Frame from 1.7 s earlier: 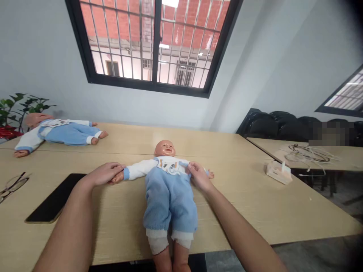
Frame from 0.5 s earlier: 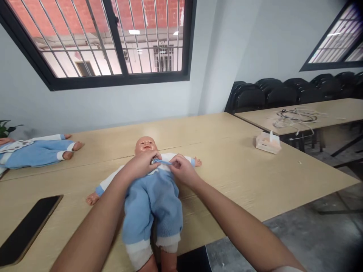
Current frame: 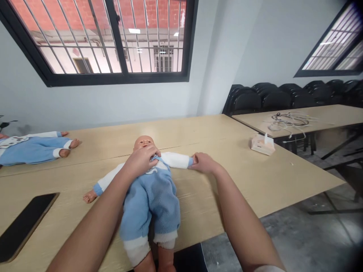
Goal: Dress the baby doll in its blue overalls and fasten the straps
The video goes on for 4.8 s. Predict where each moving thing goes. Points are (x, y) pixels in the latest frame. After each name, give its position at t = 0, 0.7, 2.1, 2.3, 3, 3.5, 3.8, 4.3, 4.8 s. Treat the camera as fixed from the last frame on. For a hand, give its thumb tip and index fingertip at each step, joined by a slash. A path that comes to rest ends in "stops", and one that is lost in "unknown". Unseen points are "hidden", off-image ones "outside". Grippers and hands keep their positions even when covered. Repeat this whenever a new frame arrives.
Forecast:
baby doll in white bodysuit: (150, 181) (149, 182) (153, 183) (153, 185) (163, 192) (161, 195) (154, 183) (156, 182) (158, 180)
blue doll overalls: (150, 199) (150, 200) (158, 201) (157, 204) (165, 214) (165, 214) (161, 210) (154, 203) (157, 199)
left hand: (156, 158)/(159, 156) (155, 154)/(155, 156) (166, 172)/(167, 166) (169, 173)/(169, 169) unknown
right hand: (191, 167)/(196, 163) (164, 167)/(161, 165) (171, 157)/(169, 161) (172, 158)/(171, 162) (174, 150)/(176, 157) (177, 148)/(177, 154) unknown

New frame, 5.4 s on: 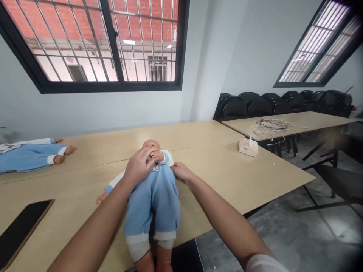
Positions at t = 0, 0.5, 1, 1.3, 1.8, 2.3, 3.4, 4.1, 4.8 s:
baby doll in white bodysuit: (154, 180) (154, 186) (153, 183) (149, 190) (146, 194) (146, 194) (147, 196) (155, 181) (152, 187)
left hand: (156, 157)/(157, 150) (171, 178)/(174, 172) (126, 238)/(124, 240) (129, 240)/(128, 237) (128, 263)/(131, 264) (128, 258)/(128, 260) outside/(172, 268) (147, 202)/(149, 203) (184, 172)/(183, 170)
right hand: (167, 168)/(167, 172) (173, 158)/(173, 161) (185, 168)/(181, 169) (181, 213)/(179, 195) outside outside (177, 259)/(175, 262) (186, 172)/(188, 166) (186, 172)/(187, 166)

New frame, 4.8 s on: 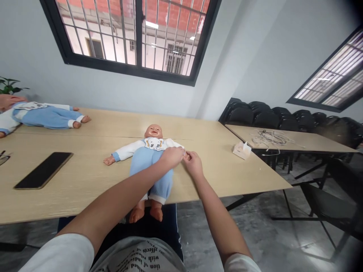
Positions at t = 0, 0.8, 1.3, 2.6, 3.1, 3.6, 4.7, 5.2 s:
baby doll in white bodysuit: (153, 160) (156, 160) (157, 160) (194, 132) (205, 127) stops
blue doll overalls: (151, 168) (151, 168) (151, 168) (190, 132) (202, 127) stops
black smartphone: (44, 170) (46, 165) (47, 162) hidden hidden (61, 151) (65, 152) (65, 153)
left hand: (181, 154)/(180, 153) (63, 164)/(34, 155) (64, 161)/(42, 156) unknown
right hand: (183, 155)/(184, 151) (177, 160)/(181, 154) (177, 156)/(183, 149) (178, 129)/(179, 128) (191, 122)/(193, 121) (183, 136)/(184, 132) (183, 142)/(184, 138) (184, 144)/(183, 140)

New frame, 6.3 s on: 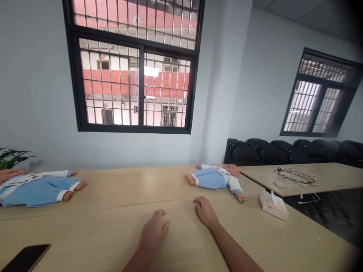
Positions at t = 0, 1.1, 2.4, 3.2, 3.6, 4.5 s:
baby doll in white bodysuit: (216, 178) (216, 178) (215, 177) (179, 211) (166, 242) (165, 246)
blue doll overalls: (211, 179) (211, 179) (211, 178) (171, 217) (162, 267) outside
left hand: (162, 220)/(164, 215) (164, 231)/(167, 228) (165, 231)/(167, 229) (131, 206)/(134, 205) (125, 206)/(129, 204) (147, 222)/(145, 219)
right hand: (200, 204)/(194, 203) (200, 198)/(197, 199) (204, 182)/(203, 186) (179, 237)/(185, 237) outside (148, 214)/(145, 213)

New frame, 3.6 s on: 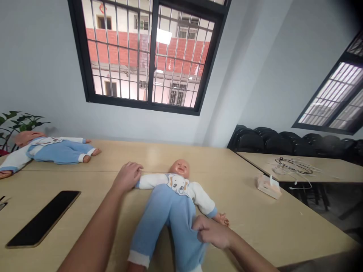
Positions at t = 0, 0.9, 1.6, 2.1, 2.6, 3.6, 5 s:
baby doll in white bodysuit: (175, 201) (171, 204) (169, 204) (169, 200) (165, 199) (164, 202) (157, 194)
blue doll overalls: (172, 216) (175, 224) (172, 222) (171, 218) (162, 219) (157, 226) (161, 210)
left hand: (141, 172)/(144, 170) (160, 185)/(157, 183) (145, 203)/(140, 197) (144, 208)/(144, 200) (144, 197)/(146, 197) (180, 180)/(184, 181) (150, 172)/(151, 172)
right hand: (200, 240)/(208, 233) (160, 180)/(157, 179) (161, 175)/(156, 176) (164, 170)/(162, 171) (183, 181)/(179, 181) (185, 177)/(176, 180) (158, 240)/(158, 223)

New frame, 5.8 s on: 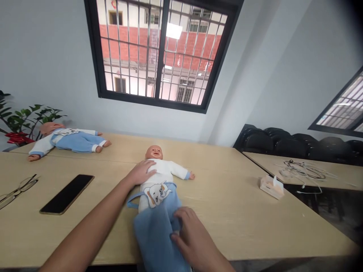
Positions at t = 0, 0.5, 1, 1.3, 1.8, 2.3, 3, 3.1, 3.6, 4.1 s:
baby doll in white bodysuit: (155, 184) (157, 179) (156, 180) (156, 179) (156, 180) (157, 175) (157, 180) stops
blue doll overalls: (160, 226) (166, 233) (172, 241) (169, 254) outside outside (168, 225) (169, 232) (168, 239) (171, 243)
left hand: (156, 171)/(157, 164) (161, 181)/(162, 169) (160, 179)/(161, 170) (159, 180)/(160, 170) (159, 179)/(160, 170) (161, 174)/(161, 167) (166, 216)/(163, 219) (166, 224)/(162, 226) (150, 241)/(168, 201) (159, 208)/(163, 210)

